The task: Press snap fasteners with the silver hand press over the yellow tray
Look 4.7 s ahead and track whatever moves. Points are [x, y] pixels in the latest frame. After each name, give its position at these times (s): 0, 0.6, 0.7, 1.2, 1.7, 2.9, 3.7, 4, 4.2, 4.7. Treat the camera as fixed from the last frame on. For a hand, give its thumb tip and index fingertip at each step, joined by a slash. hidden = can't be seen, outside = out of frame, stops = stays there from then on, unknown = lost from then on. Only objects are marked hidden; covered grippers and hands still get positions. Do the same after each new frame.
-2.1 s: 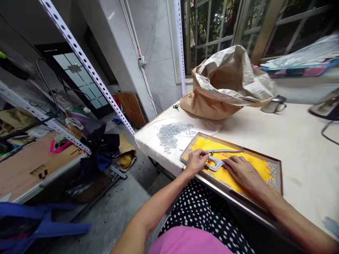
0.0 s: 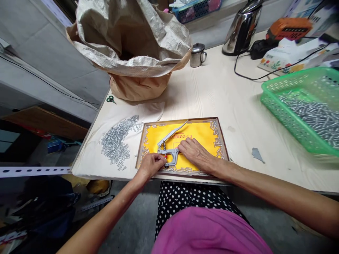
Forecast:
silver hand press pliers: [172, 150] [172, 151] [174, 151] [174, 153] [173, 154] [179, 152] [202, 128] [193, 137] [186, 140] [181, 145]
left hand: [169, 160]/[164, 164] [168, 161]/[163, 167] [167, 160]/[163, 167] [168, 165]/[166, 167] [167, 163]/[166, 168] [188, 148]/[183, 138] [175, 158]/[172, 157] [139, 151]/[142, 151] [131, 135]/[133, 138] [131, 130]/[133, 132]
right hand: [182, 150]/[181, 151] [182, 152]/[181, 153] [181, 152]/[181, 152] [187, 150]/[179, 136] [185, 153]/[182, 139] [189, 148]/[185, 137] [214, 140]/[212, 138] [205, 148]/[204, 147] [199, 149]/[199, 148] [194, 148]/[194, 150]

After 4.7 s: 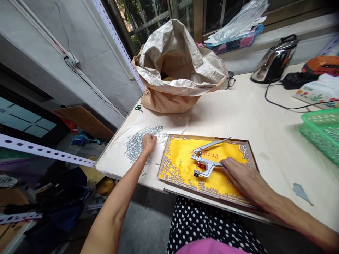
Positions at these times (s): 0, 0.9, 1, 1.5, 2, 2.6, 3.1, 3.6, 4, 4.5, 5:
silver hand press pliers: [208, 162] [198, 163] [198, 163] [198, 163] [206, 161] [207, 165] [206, 164] stops
left hand: [155, 138]/[156, 140] [151, 151]/[150, 150] [151, 153]/[148, 154] [140, 154]/[138, 154] [194, 164]/[191, 163] [197, 169]/[197, 173] [203, 177]/[198, 173] [199, 177]/[198, 182] [201, 172]/[197, 177] [200, 171]/[196, 177] [197, 171]/[196, 177]
right hand: [223, 169]/[222, 171] [147, 148]/[150, 150] [148, 150]/[149, 152] [150, 148]/[152, 146] [220, 167]/[222, 166] [224, 168]/[221, 171] unknown

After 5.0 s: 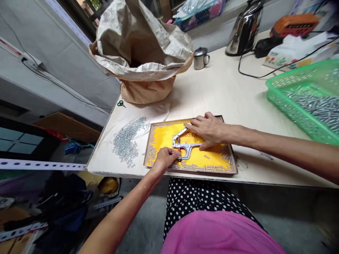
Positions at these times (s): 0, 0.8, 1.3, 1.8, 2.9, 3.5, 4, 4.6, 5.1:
left hand: [179, 154]/[178, 159] [184, 151]/[179, 140] [189, 141]/[187, 138] [180, 127]/[184, 125] [141, 136]/[144, 138] [142, 128]/[144, 133] [137, 126]/[138, 126] [171, 147]/[172, 145] [172, 150]/[175, 151]
right hand: [195, 147]/[186, 128] [198, 148]/[187, 130] [197, 136]/[195, 138] [194, 144]/[193, 146] [206, 151]/[205, 150] [202, 147]/[199, 148] [193, 106]/[172, 96] [201, 145]/[202, 140] [197, 147]/[196, 146]

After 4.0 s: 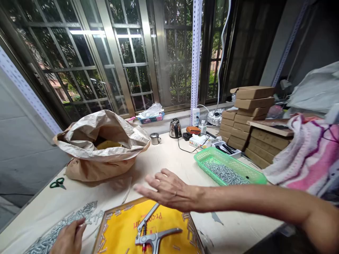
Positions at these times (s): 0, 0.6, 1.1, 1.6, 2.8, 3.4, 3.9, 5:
silver hand press pliers: [154, 235] [154, 235] [154, 237] [152, 236] [151, 240] [152, 240] [152, 240] [148, 243]
left hand: [82, 224]/[83, 224] [132, 251]/[135, 247] outside [140, 253]/outside outside outside outside [149, 230]/[146, 217]
right hand: [155, 188]/[138, 182] [168, 232]/[168, 224] [164, 237]/[164, 237] [165, 237]/[165, 241] [165, 239]/[162, 245] [165, 247]/[154, 213] [165, 239]/[161, 217] [158, 235]/[154, 232]

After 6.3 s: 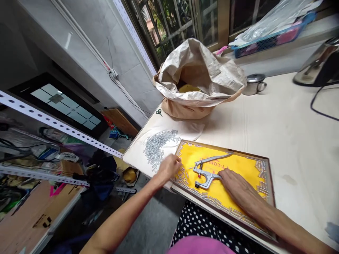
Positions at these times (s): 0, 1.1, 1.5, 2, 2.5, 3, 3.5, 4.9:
left hand: [178, 162]/[179, 162] [193, 168]/[191, 166] [201, 174]/[197, 177] [200, 177]/[199, 179] [202, 181]/[199, 182] [203, 182]/[200, 182] [209, 179]/[208, 167] [198, 178]/[194, 177]
right hand: [224, 180]/[220, 183] [222, 178]/[220, 180] [224, 180]/[219, 181] [222, 178]/[219, 180] [222, 179]/[218, 178] [221, 179]/[218, 162] [221, 179]/[222, 164] [229, 179]/[228, 183]

